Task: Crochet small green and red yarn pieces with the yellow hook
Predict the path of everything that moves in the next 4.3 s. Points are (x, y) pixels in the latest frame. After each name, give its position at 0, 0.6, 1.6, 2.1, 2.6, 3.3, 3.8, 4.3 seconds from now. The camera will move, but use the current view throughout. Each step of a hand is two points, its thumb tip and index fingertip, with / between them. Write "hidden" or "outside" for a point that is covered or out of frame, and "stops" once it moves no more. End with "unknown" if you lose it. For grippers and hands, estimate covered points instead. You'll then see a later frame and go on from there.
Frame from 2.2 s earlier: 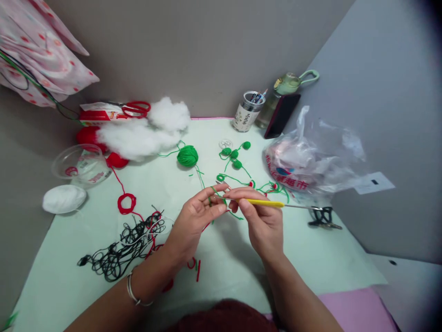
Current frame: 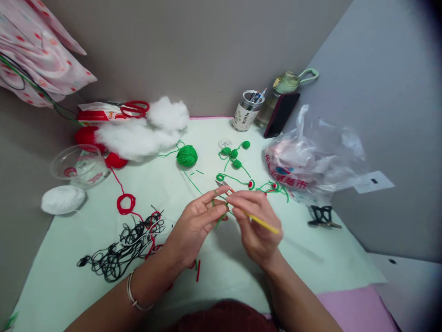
yellow-handled crochet hook: (261, 222) (241, 239) (267, 198) (260, 209) (264, 194) (272, 195) (246, 245) (269, 207)
right hand: (237, 208)/(225, 203) (227, 210)/(214, 206) (242, 196)/(232, 196) (232, 203)/(222, 200) (247, 193)/(237, 194) (253, 197)/(239, 200) (230, 215)/(215, 209) (243, 201)/(230, 201)

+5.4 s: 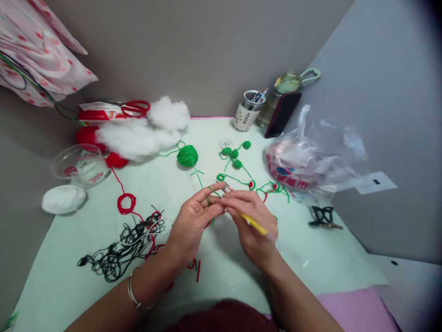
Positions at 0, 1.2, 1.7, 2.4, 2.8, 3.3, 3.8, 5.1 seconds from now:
yellow-handled crochet hook: (253, 223) (269, 196) (270, 195) (276, 198) (268, 210) (271, 190) (275, 200) (269, 208)
right hand: (230, 206)/(219, 202) (253, 193)/(241, 195) (252, 194)/(241, 198) (255, 195)/(242, 195) (239, 202)/(232, 198) (259, 191)/(245, 198) (253, 200)/(240, 202) (238, 204)/(228, 204)

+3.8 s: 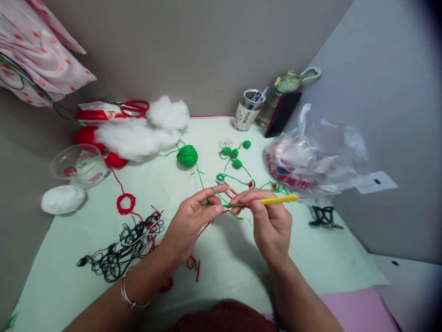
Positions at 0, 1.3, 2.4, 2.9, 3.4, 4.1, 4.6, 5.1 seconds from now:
yellow-handled crochet hook: (275, 200) (269, 209) (275, 196) (264, 199) (272, 198) stops
small green crochet piece: (227, 207) (228, 204) (220, 199) (224, 203) (222, 201) (222, 202) (225, 205) (230, 206)
left hand: (226, 203)/(229, 189) (229, 204)/(229, 189) (222, 200)/(221, 183) (227, 202)/(219, 180) (224, 202)/(226, 194) (226, 203)/(222, 199) (228, 205)/(225, 188) (231, 203)/(229, 186)
right hand: (253, 200)/(240, 202) (238, 205)/(227, 204) (255, 195)/(243, 196) (243, 196)/(232, 196) (249, 195)/(241, 195) (250, 197)/(241, 198) (243, 201)/(234, 202) (245, 199)/(240, 198)

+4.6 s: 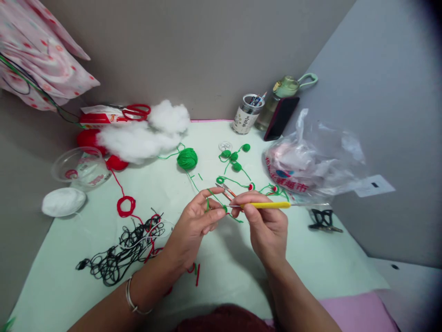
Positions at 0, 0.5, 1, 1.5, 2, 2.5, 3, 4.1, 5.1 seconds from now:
yellow-handled crochet hook: (268, 205) (270, 203) (274, 197) (277, 211) (243, 252) (269, 212) (270, 205) (257, 233) (271, 196)
right hand: (242, 204)/(234, 205) (245, 203)/(240, 201) (253, 201)/(243, 203) (247, 209)/(238, 210) (227, 220)/(213, 219) (239, 207)/(231, 208) (247, 202)/(238, 204) (231, 212)/(220, 208) (254, 197)/(243, 200)

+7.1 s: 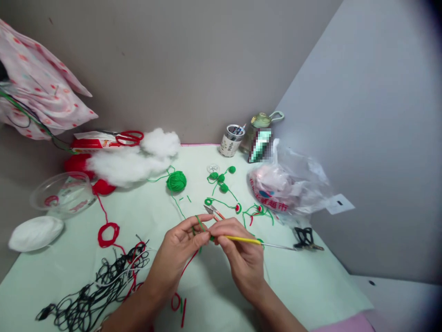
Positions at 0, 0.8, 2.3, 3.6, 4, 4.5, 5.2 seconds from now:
yellow-handled crochet hook: (242, 240) (242, 241) (239, 239) (233, 233) (232, 232) (232, 235) (244, 263)
small green crochet piece: (212, 238) (214, 239) (214, 239) (212, 235) (211, 234) (210, 236) (204, 265)
left hand: (212, 228)/(213, 217) (217, 229)/(215, 215) (218, 230)/(215, 217) (216, 228)/(215, 220) (215, 229)/(215, 221) (215, 227)/(214, 220) (203, 264)/(201, 237)
right hand: (220, 235)/(209, 237) (219, 236)/(211, 236) (218, 234)/(208, 233) (215, 232)/(207, 230) (214, 233)/(208, 223) (214, 233)/(208, 229) (210, 263)/(203, 264)

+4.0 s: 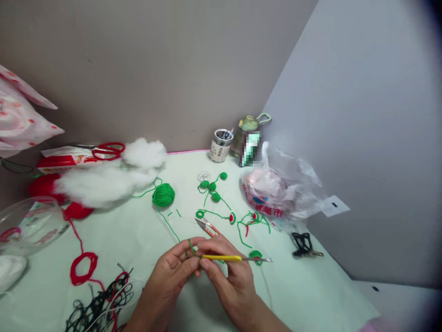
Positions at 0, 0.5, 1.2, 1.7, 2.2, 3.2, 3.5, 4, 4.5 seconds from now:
yellow-handled crochet hook: (222, 257) (223, 261) (234, 310) outside (215, 283) (226, 277) (226, 264) (234, 280) (235, 278)
small green crochet piece: (199, 260) (199, 263) (187, 312) (176, 290) (177, 287) (191, 285) (189, 290) (184, 295) (183, 296)
left hand: (204, 253)/(205, 240) (203, 251)/(204, 239) (186, 311)/(186, 269) (175, 285)/(180, 251) (177, 283)/(177, 247) (185, 288)/(188, 254) (183, 287)/(188, 257) (181, 284)/(184, 260) (180, 286)/(183, 263)
right hand: (202, 259)/(194, 250) (202, 259)/(194, 257) (193, 311)/(184, 317) (185, 300)/(163, 301) (192, 278)/(183, 281) (199, 274)/(190, 276) (210, 267)/(199, 274) (210, 278)/(195, 287) (211, 281)/(198, 290)

